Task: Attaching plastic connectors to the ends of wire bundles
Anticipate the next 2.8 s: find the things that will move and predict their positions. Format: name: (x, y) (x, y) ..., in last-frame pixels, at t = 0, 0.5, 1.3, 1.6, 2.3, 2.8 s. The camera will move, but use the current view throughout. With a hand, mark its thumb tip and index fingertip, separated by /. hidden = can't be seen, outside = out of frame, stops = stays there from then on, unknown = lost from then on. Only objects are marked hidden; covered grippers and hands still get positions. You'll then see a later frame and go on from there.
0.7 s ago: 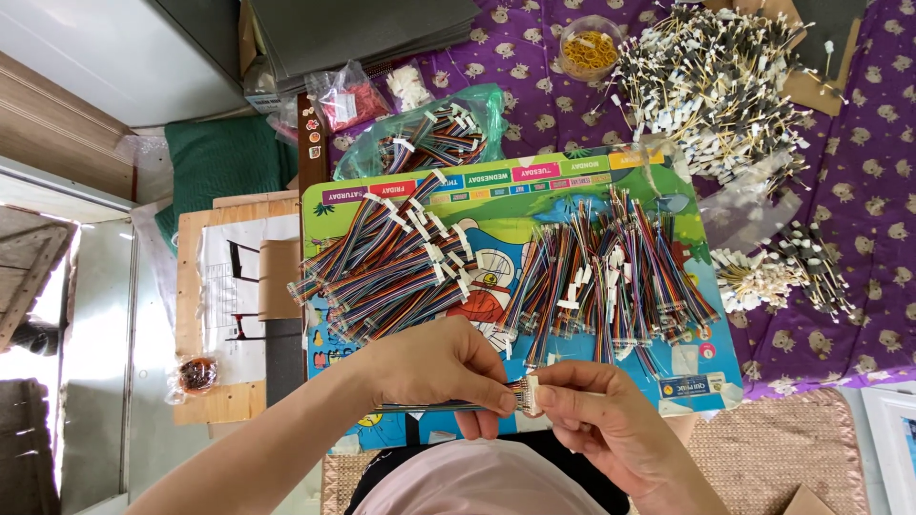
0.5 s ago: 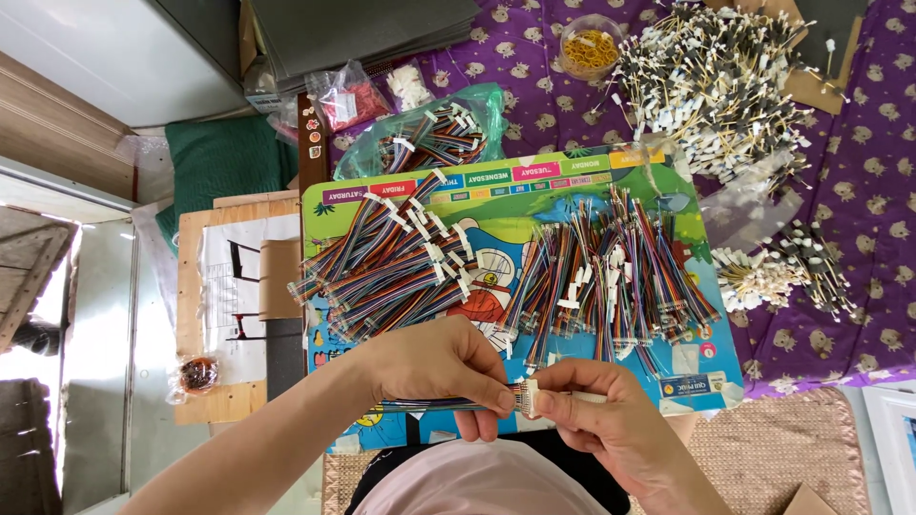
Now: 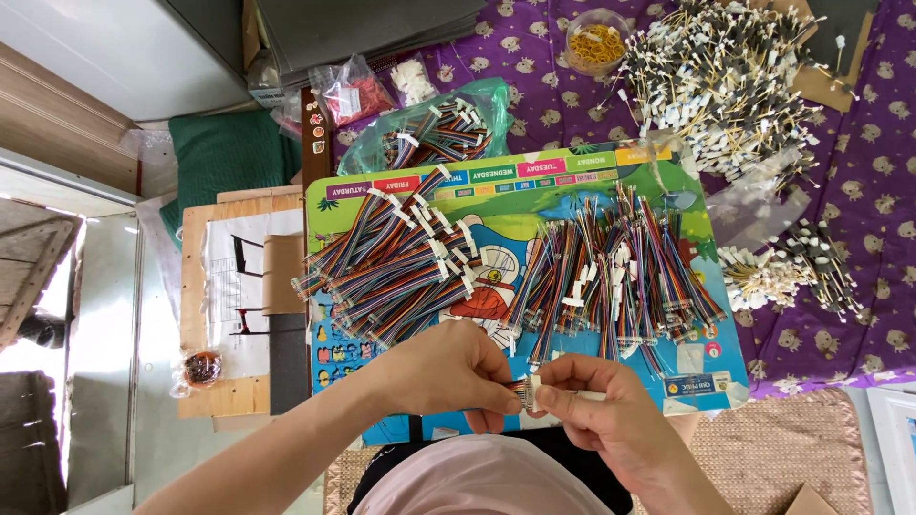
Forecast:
multicolored wire bundle: (515, 391) (514, 392) (483, 414) (511, 388) (526, 386) (525, 386)
left hand: (520, 406)/(501, 420) (514, 394)/(502, 416) (508, 396)/(492, 429) (518, 367)/(524, 355) (511, 390)/(526, 376) (510, 383)/(521, 371)
right hand: (536, 394)/(540, 388) (535, 392)/(536, 385) (521, 398)/(523, 398) (540, 380)/(535, 373) (541, 381)/(540, 380) (536, 386)/(540, 381)

